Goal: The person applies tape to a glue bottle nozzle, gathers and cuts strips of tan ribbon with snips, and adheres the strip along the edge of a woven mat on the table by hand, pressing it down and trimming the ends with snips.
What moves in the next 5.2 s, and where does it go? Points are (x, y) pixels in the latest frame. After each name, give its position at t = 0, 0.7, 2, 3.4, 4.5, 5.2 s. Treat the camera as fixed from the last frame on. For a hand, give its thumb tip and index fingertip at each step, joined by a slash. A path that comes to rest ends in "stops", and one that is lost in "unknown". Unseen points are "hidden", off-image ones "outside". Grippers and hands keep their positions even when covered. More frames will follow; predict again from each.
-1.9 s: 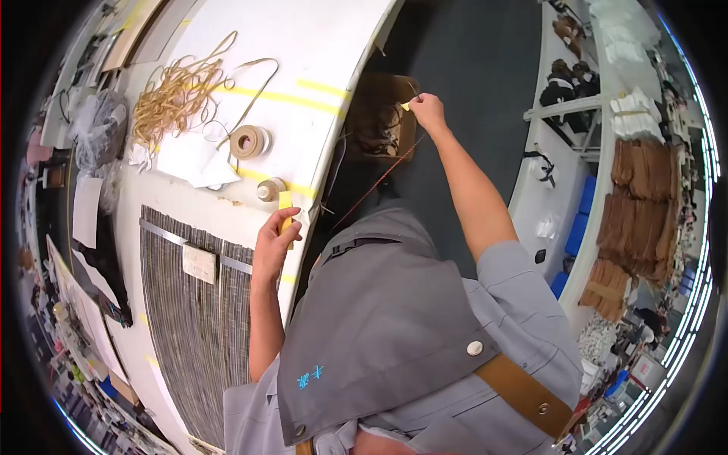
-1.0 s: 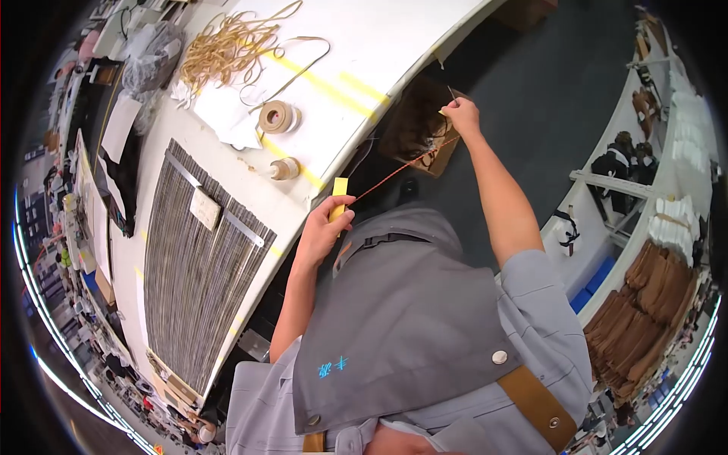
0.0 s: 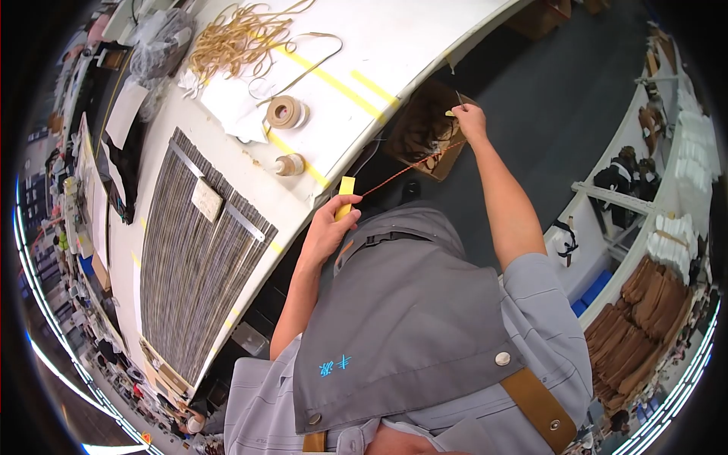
yellow tape roll: (345, 198) (349, 202) (362, 192) (359, 199) (352, 200) (284, 220)
red-handled thread snips: (461, 100) (460, 102) (398, 153) (382, 188) (386, 177) (376, 180)
left hand: (358, 214)/(361, 203) (363, 219)/(365, 207) (369, 201)/(367, 173) (367, 209)/(358, 184) (359, 212)/(351, 188) (264, 219)/(276, 219)
right hand: (453, 112)/(456, 113) (449, 112)/(453, 115) (384, 171)/(386, 174) (384, 196)/(383, 198) (387, 183)/(388, 184) (381, 186)/(384, 180)

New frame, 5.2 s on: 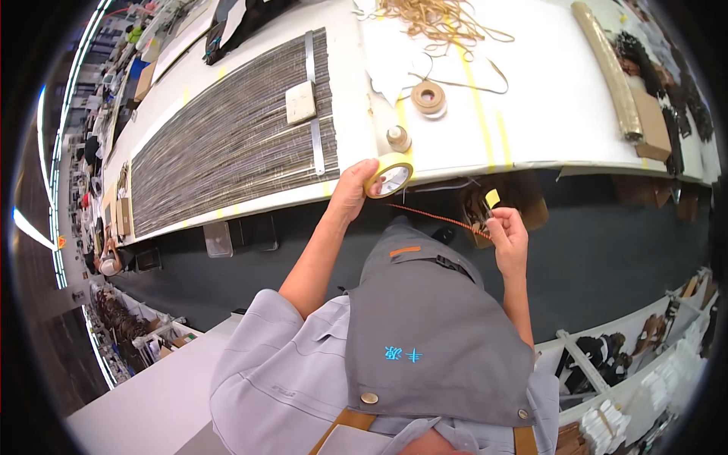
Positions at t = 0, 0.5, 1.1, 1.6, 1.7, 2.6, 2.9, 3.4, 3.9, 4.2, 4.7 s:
yellow tape roll: (389, 177) (364, 101) (363, 113) (363, 113) (363, 113) (363, 113) (364, 113) (382, 45) stops
red-handled thread snips: (488, 213) (484, 176) (466, 140) (451, 127) (446, 126) (436, 120) (438, 119) (441, 121) stops
square yellow tape piece: (493, 198) (486, 163) (471, 131) (456, 119) (451, 117) (441, 111) (443, 110) (446, 113) stops
white sheet: (389, 63) (389, 63) (387, 50) (389, 54) (391, 53) (382, 43) (382, 43) (382, 43) (382, 43) (382, 43) (391, 53)
tangled bunch of tan ribbon: (430, 16) (430, 16) (430, 16) (430, 16) (430, 16) (430, 16) (430, 16) (430, 16) (431, 16) (434, 22) (444, 34)
left hand: (375, 162)/(382, 171) (374, 113)/(367, 111) (382, 73)/(386, 70) (376, 41)/(373, 42) (371, 33)/(367, 35) (361, 98)/(362, 93) (356, 106)/(354, 102) (374, 36)/(371, 34) (424, 28)/(426, 24) (425, 30)/(425, 23) (397, 36)/(398, 32)
right hand: (490, 220)/(492, 217) (481, 182)/(484, 181) (462, 144)/(468, 144) (446, 130)/(453, 131) (442, 129)/(448, 129) (433, 123)/(439, 121) (435, 122)/(442, 121) unknown

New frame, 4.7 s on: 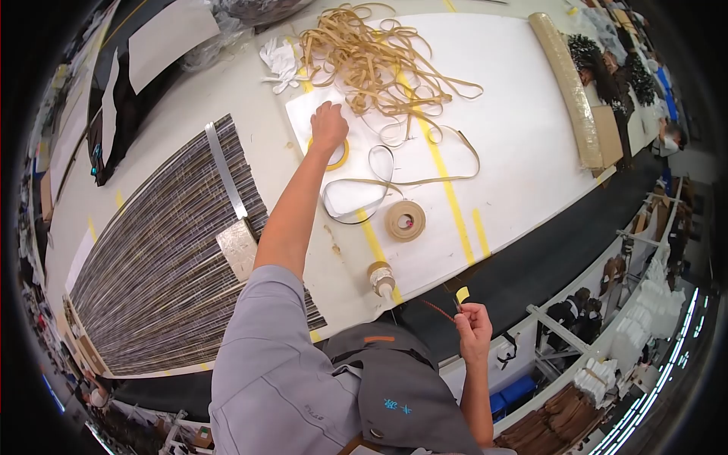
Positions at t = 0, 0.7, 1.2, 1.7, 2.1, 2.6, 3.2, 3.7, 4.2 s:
red-handled thread snips: (458, 307) (454, 307) (449, 303) (441, 298) (442, 300) (448, 314) (447, 341) (436, 279) (438, 291)
square yellow tape piece: (462, 295) (457, 294) (451, 290) (443, 285) (444, 286) (451, 302) (437, 324) (363, 338) (360, 358)
left hand: (339, 117)/(338, 107) (316, 115)/(314, 98) (310, 100)/(313, 91) (321, 107)/(317, 93) (337, 162)/(328, 128) (343, 164)/(336, 145) (440, 323)/(438, 322) (365, 341)/(363, 336) (363, 362)/(358, 354)
right hand: (457, 314)/(461, 308) (451, 315)/(456, 309) (447, 311)/(450, 305) (439, 305)/(444, 300) (441, 307)/(445, 301) (446, 321)/(451, 316) (439, 348)/(447, 334) (432, 281)/(437, 274) (381, 305)/(380, 290)

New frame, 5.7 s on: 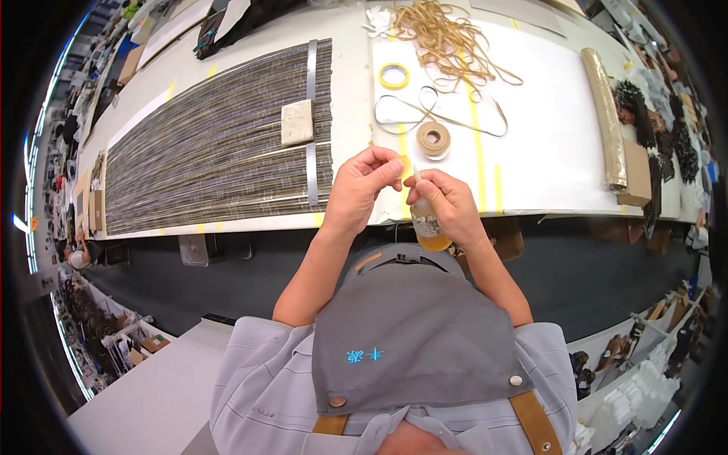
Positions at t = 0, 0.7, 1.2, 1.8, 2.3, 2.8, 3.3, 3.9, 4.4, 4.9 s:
glue bottle with white nozzle: (429, 223) (433, 225) (431, 226) (430, 230) (431, 233) (437, 238) (433, 259) (345, 321) (274, 363) (250, 345)
square yellow tape piece: (404, 166) (408, 167) (412, 168) (412, 173) (415, 180) (422, 189) (402, 226) (294, 313) (233, 360) (213, 344)
left hand: (397, 164)/(398, 161) (402, 165)/(402, 161) (406, 166)/(407, 163) (408, 170)/(409, 167) (412, 182)/(413, 183) (421, 193)/(420, 193) (400, 231)/(405, 232) (292, 317)/(293, 315) (243, 371)/(240, 361) (243, 353)/(235, 340)
right hand: (421, 183)/(409, 185) (424, 185)/(411, 190) (422, 185)/(411, 194) (421, 189)/(408, 198) (422, 196)/(409, 203) (424, 207)/(414, 214) (410, 235)/(404, 241) (306, 319)/(306, 322) (238, 366)/(243, 369) (218, 354)/(218, 341)

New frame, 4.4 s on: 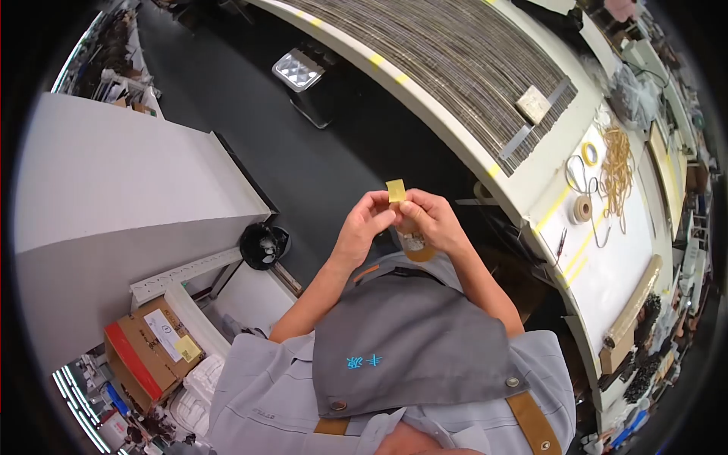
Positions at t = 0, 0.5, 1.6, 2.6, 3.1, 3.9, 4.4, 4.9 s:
glue bottle with white nozzle: (414, 239) (370, 188) (388, 171) (472, 214) (473, 203) (445, 199) (446, 173) hidden
square yellow tape piece: (396, 191) (347, 148) (402, 131) (501, 210) (500, 200) (451, 166) (434, 149) hidden
left hand: (392, 215)/(395, 201) (385, 195)/(377, 173) (397, 173)/(394, 166) (464, 227)/(473, 208) (464, 216)/(471, 199) (450, 207)/(451, 199) (452, 170)/(448, 171) (490, 174)/(490, 176)
right hand: (403, 203)/(394, 212) (359, 163)/(356, 153) (419, 221)/(417, 224) (511, 213)/(503, 214) (505, 199)/(502, 200) (477, 240)/(474, 239) (413, 278)/(412, 279) (400, 280)/(400, 281)

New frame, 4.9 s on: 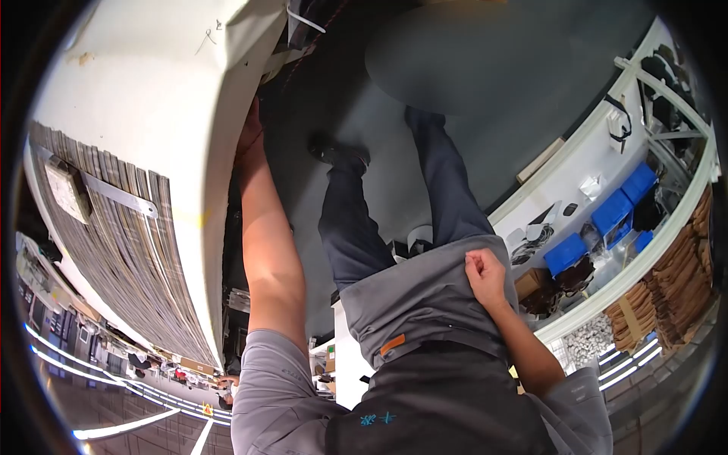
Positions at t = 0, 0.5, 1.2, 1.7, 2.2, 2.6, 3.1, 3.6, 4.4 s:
left hand: (214, 107)/(222, 89) (267, 95)/(246, 93) (290, 316)/(297, 319) (269, 335)/(281, 336) (265, 336)/(279, 336) (196, 338)/(213, 335) unknown
right hand: (469, 258)/(471, 257) (466, 252)/(468, 252) (348, 243)/(357, 241) unknown

